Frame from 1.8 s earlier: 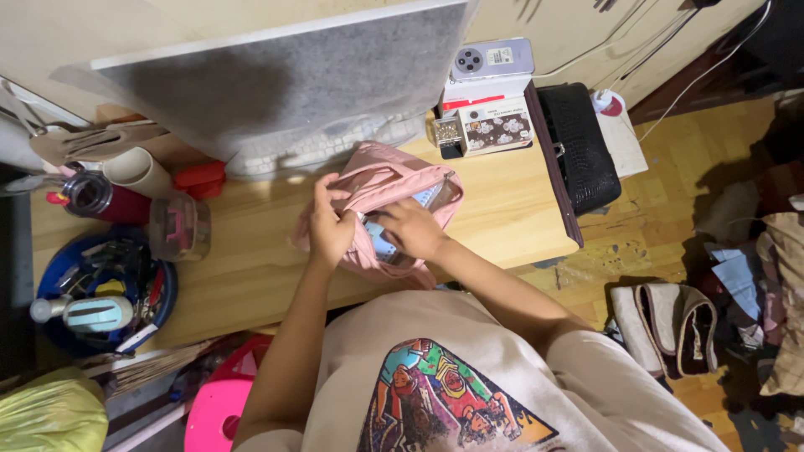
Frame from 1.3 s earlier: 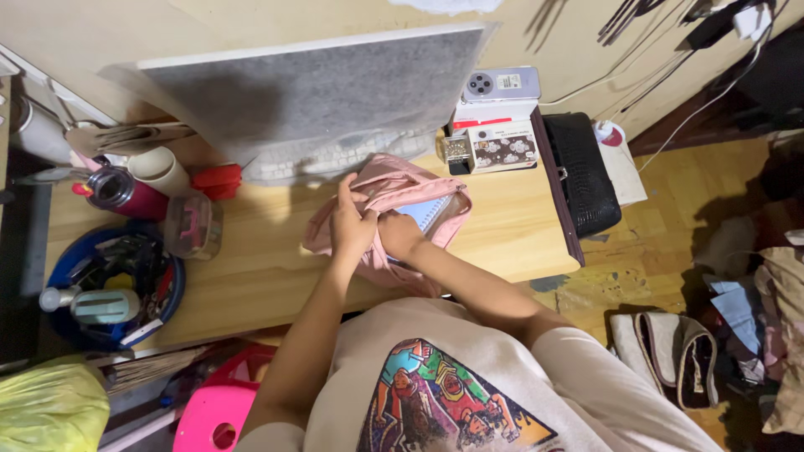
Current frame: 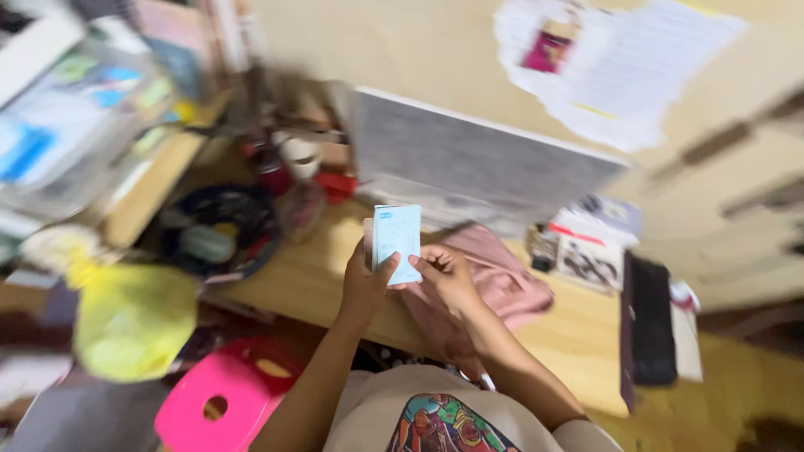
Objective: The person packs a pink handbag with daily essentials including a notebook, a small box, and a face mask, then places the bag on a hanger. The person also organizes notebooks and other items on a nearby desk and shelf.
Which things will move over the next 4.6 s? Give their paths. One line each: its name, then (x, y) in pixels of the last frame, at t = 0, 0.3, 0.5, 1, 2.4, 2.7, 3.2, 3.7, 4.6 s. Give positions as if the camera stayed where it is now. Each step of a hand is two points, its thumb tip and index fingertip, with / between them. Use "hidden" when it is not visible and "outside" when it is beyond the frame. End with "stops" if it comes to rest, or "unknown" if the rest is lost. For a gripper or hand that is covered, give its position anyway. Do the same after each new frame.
light blue sachet: (397, 244) (288, 232) (222, 233) (63, 255) outside (30, 218) outside (2, 232) (23, 219)
light blue sachet: hidden hidden hidden hidden hidden (40, 172) (120, 101) (124, 102) (96, 108)
brown flat packet: (369, 236) (302, 216) (249, 200) (106, 195) (49, 161) stops
left hand: (395, 256)/(387, 240) (295, 237)/(271, 225) (235, 237)/(200, 223) (76, 252)/(57, 247) (6, 260)/outside (31, 225)/(30, 215) outside outside (5, 235)/(1, 215)
right hand: (411, 260)/(408, 261) (318, 232)/(317, 236) (252, 230)/(252, 240) (131, 182)/(122, 181) (62, 108)/(50, 108) (91, 214)/(120, 206) (140, 97)/(146, 95) (140, 88)/(160, 81) (71, 82)/(95, 79)

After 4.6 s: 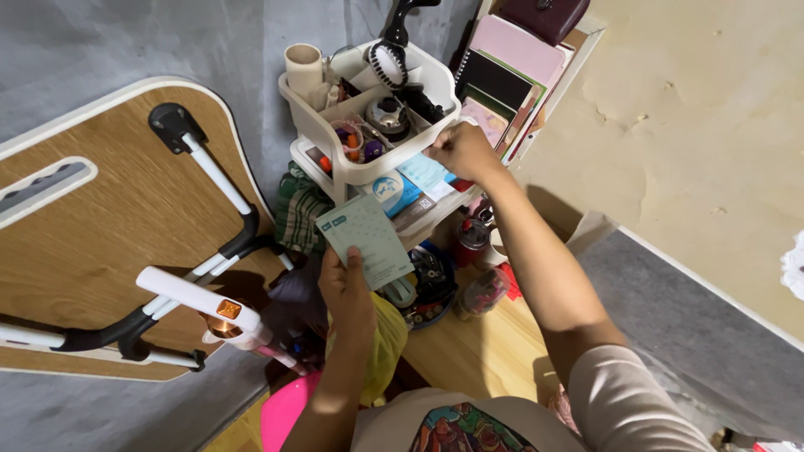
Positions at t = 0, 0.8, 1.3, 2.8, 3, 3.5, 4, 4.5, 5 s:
light blue sachet: (366, 242) (358, 230) (355, 234) (335, 242) (338, 242) (416, 195) (424, 173) (424, 173) hidden
light blue sachet: hidden (450, 170) (422, 175) (418, 176) (419, 174) hidden hidden hidden hidden
clear plastic drawer: (415, 198) (415, 198) (415, 198) (415, 198) (415, 198) (415, 198) (415, 198) (415, 198) (399, 187)
left hand: (354, 250)/(352, 232) (349, 242)/(347, 224) (348, 242)/(343, 225) (341, 250)/(328, 235) (342, 250)/(331, 235) (369, 246)/(351, 224) (350, 251)/(338, 236) (339, 262)/(329, 251) (377, 279)/(370, 269)
right hand: (425, 153)/(437, 154) (479, 178)/(475, 173) (423, 165)/(438, 160) (422, 165)/(434, 163) (428, 164)/(446, 158) (453, 212)/(446, 202) (441, 163)/(444, 158) (468, 201)/(479, 197) (409, 205)/(405, 172)

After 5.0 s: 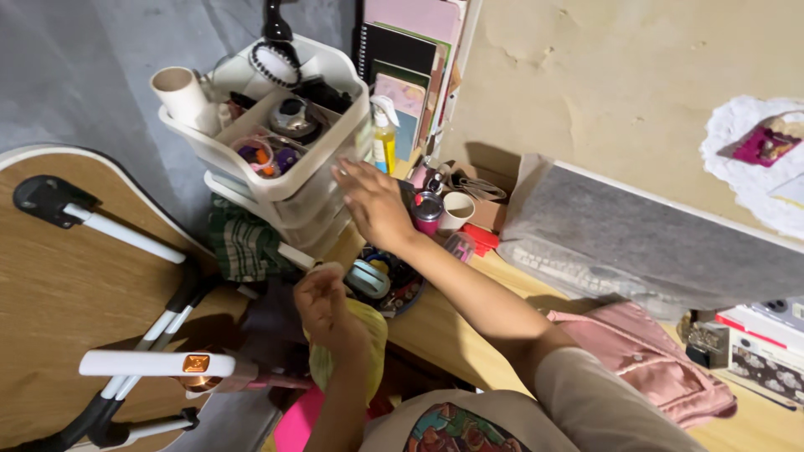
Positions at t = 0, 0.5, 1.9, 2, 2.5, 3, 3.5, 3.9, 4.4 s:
pink handbag: (641, 362) (641, 362) (684, 421) (698, 432) (689, 431) (673, 419) (658, 394) (663, 386) (688, 387)
clear plastic drawer: (327, 188) (360, 168) hidden hidden hidden hidden hidden hidden hidden
left hand: (336, 284)/(326, 276) (414, 299)/(406, 292) (631, 396)/(643, 380) (641, 414)/(657, 384) (649, 416)/(686, 380) (649, 415)/(665, 370) (631, 406)/(626, 351) (635, 409)/(656, 383) (629, 349)/(641, 327)
right hand: (347, 200)/(333, 168) (544, 296)/(538, 282) (704, 446)/(708, 429) outside/(735, 443) outside/(618, 442) outside/(747, 441) (679, 399)/(673, 389) (706, 383)/(696, 365) (728, 394)/(735, 381)

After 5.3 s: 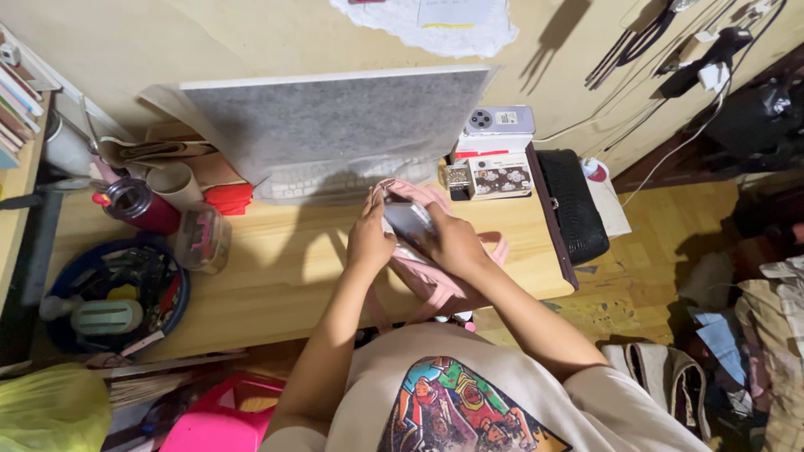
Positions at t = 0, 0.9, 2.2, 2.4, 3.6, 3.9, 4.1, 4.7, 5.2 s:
pink handbag: (421, 249) (384, 248) (339, 272) (334, 271) (277, 259) (285, 236) (299, 229) stops
blue spiral notebook: (408, 222) (599, 174) (413, 252) stops
white papers with apple drawing: hidden (367, 229) (330, 240) (334, 238) (354, 227) (438, 208) (425, 236) (448, 250) (448, 244)
left hand: (386, 232)/(377, 186) (326, 244)/(312, 202) (322, 269)/(305, 217) (319, 265)/(304, 216) (244, 227)/(256, 187) (290, 207)/(288, 187) (376, 233)/(375, 208) (417, 250)/(417, 243) (411, 257)/(402, 262)
right hand: (423, 237)/(428, 213) (641, 186)/(689, 163) (342, 256)/(327, 211) (339, 247)/(334, 210) (384, 239)/(386, 224) (457, 229)/(474, 214) (460, 242)/(466, 232) (465, 264)/(471, 255) (469, 265)/(479, 251)

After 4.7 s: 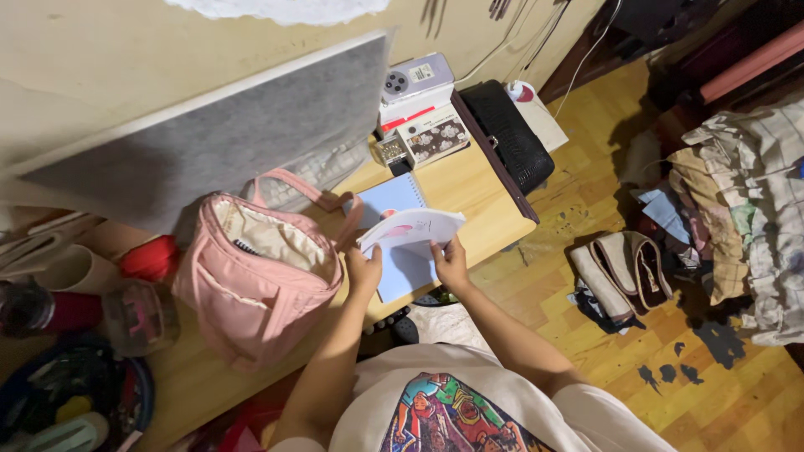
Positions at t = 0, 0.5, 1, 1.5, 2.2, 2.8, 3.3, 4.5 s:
blue spiral notebook: (396, 232) (396, 232) (402, 241) (407, 248) (412, 255) (407, 256) (467, 235) (430, 249)
white papers with apple drawing: (410, 231) (407, 224) (296, 264) (310, 262) (311, 264) (308, 268) (385, 245) (415, 251)
left hand: (379, 244)/(376, 236) (375, 251)/(367, 259) (284, 299)/(273, 291) (296, 297)/(286, 287) (297, 297)/(287, 285) (295, 301)/(287, 292) (355, 268)/(352, 258) (387, 265)/(381, 256)
right hand: (430, 241)/(433, 229) (435, 239)/(439, 222) (419, 305)/(391, 268) (421, 298)/(398, 271) (426, 257)/(427, 234) (425, 239)/(423, 230) (452, 231)/(444, 210) (445, 254)/(442, 242)

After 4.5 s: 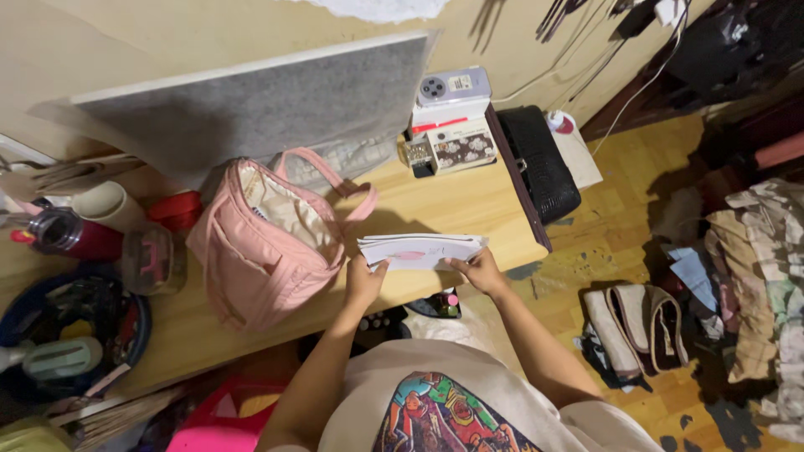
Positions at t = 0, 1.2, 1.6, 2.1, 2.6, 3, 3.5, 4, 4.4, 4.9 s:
blue spiral notebook: (423, 239) (262, 140) outside outside outside outside outside outside outside outside
white papers with apple drawing: (420, 252) (200, 190) outside outside outside outside outside outside outside outside
left hand: (389, 260)/(385, 250) (170, 219)/(145, 185) outside outside outside outside outside outside outside outside
right hand: (449, 261)/(448, 249) (309, 191)/(301, 178) (138, 79)/(137, 66) outside outside outside outside outside outside (81, 182)/(64, 146)

